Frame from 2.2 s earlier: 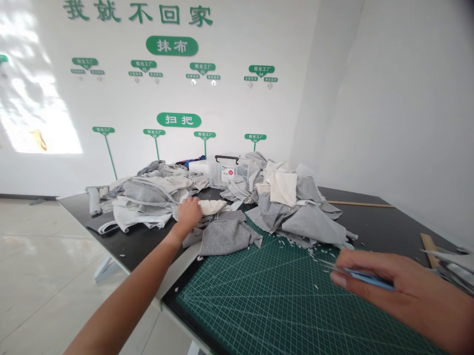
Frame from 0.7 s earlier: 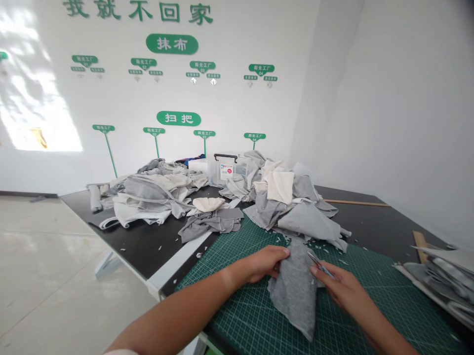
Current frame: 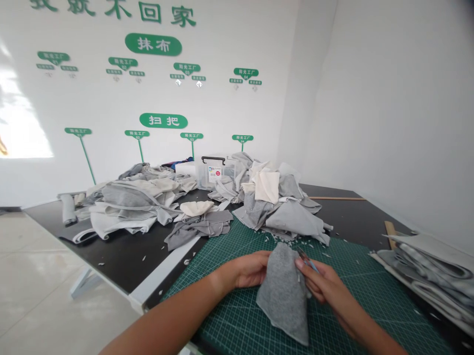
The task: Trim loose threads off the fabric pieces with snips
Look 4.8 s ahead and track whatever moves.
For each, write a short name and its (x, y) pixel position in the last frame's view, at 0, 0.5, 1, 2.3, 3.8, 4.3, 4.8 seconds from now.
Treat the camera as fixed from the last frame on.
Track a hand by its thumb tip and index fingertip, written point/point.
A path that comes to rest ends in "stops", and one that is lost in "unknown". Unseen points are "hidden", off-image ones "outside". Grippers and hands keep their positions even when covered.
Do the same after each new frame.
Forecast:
gray fabric piece: (284, 293) (284, 291) (287, 272) (288, 281) (287, 269) (288, 269) (290, 275)
blue thread snips: (309, 262) (307, 264) (319, 247) (317, 261) (319, 257) (329, 272) (324, 268)
left hand: (284, 267)/(293, 264) (283, 263)/(291, 259) (267, 240)/(263, 249) (266, 260)/(263, 266) (271, 255)/(268, 262) (274, 247)/(271, 258) (269, 256)/(265, 260)
right hand: (297, 261)/(301, 276) (298, 261)/(293, 268) (313, 251)/(324, 267) (307, 257)/(320, 274) (313, 251)/(326, 270) (323, 267)/(317, 276) (318, 266)/(309, 263)

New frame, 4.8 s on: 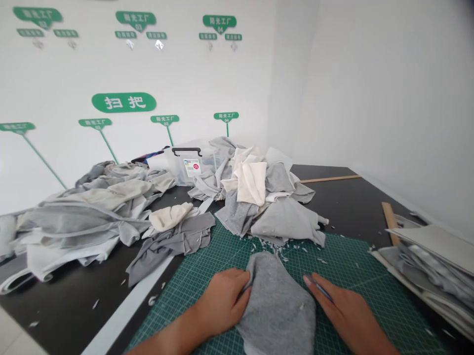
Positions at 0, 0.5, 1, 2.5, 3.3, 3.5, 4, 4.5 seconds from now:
gray fabric piece: (278, 308) (273, 307) (274, 315) outside outside outside outside outside
blue thread snips: (320, 289) (317, 282) (318, 289) (293, 309) (308, 301) (317, 298) (352, 319) outside
left hand: (250, 289)/(247, 294) (247, 289)/(246, 295) (248, 291)/(242, 294) (258, 328)/(276, 329) (257, 316)/(259, 300) (245, 290)/(244, 281) (245, 326)/(269, 333) outside
right hand: (313, 289)/(302, 279) (308, 275)/(309, 290) (307, 282)/(319, 304) (287, 325)/(295, 335) (293, 310)/(306, 325) (300, 303)/(307, 314) (316, 325)/(316, 309) outside/(355, 326)

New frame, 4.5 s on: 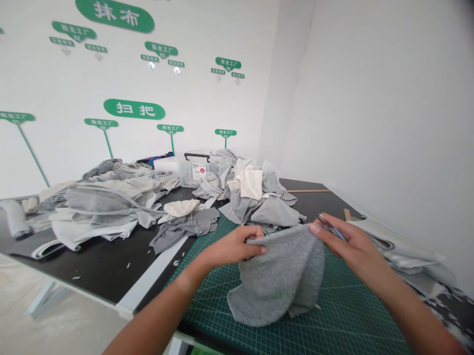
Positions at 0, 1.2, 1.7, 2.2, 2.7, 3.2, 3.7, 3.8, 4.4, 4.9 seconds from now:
gray fabric piece: (280, 274) (295, 196) (306, 243) (293, 252) (279, 276) (283, 273) (283, 280) stops
blue thread snips: (332, 229) hidden hidden (370, 254) (277, 230) (270, 242) stops
left hand: (269, 251)/(265, 250) (237, 156)/(239, 153) (239, 174)/(241, 179) (241, 214)/(245, 220) (264, 238)/(265, 242) (260, 238)/(262, 241) stops

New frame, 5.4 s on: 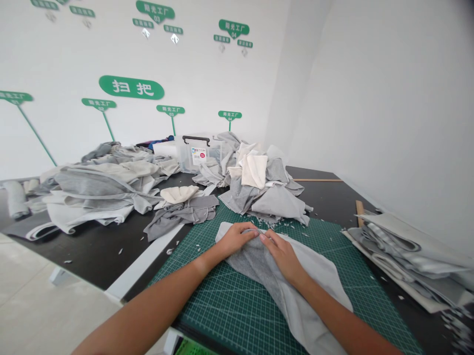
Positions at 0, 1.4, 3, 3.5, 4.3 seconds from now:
gray fabric piece: (283, 282) (283, 284) (284, 284) (283, 284) (281, 271)
blue thread snips: (267, 235) (266, 236) (267, 235) (268, 237) (277, 248)
left hand: (257, 232)/(260, 235) (257, 233)/(259, 236) (259, 232)/(261, 235) (257, 229)/(260, 233) (231, 201)/(234, 202)
right hand: (264, 236)/(267, 246) (264, 237)/(267, 247) (263, 235)/(261, 236) (260, 239)/(261, 246) (268, 251)/(269, 259)

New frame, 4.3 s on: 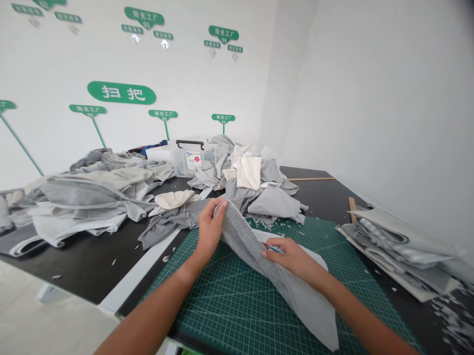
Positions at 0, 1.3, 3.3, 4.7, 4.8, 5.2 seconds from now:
gray fabric piece: (278, 271) (249, 240) (259, 209) (248, 276) (248, 275) (245, 278)
blue thread snips: (273, 248) (307, 261) hidden (290, 252) (290, 253) (288, 256)
left hand: (225, 204)/(229, 205) (204, 187)/(207, 186) (184, 167)/(184, 168) (271, 255)/(273, 252) stops
right hand: (264, 252)/(266, 260) (301, 260)/(300, 258) unknown

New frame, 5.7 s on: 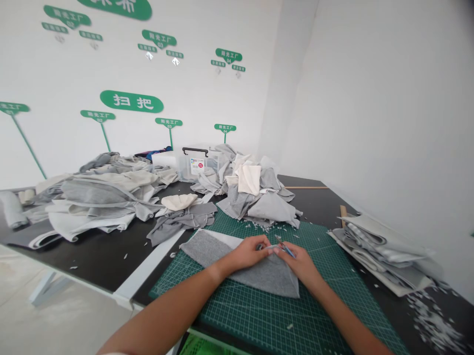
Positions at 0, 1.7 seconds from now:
left hand: (273, 251)/(272, 251) (270, 242)/(271, 245)
right hand: (278, 248)/(277, 253) (279, 248)/(284, 260)

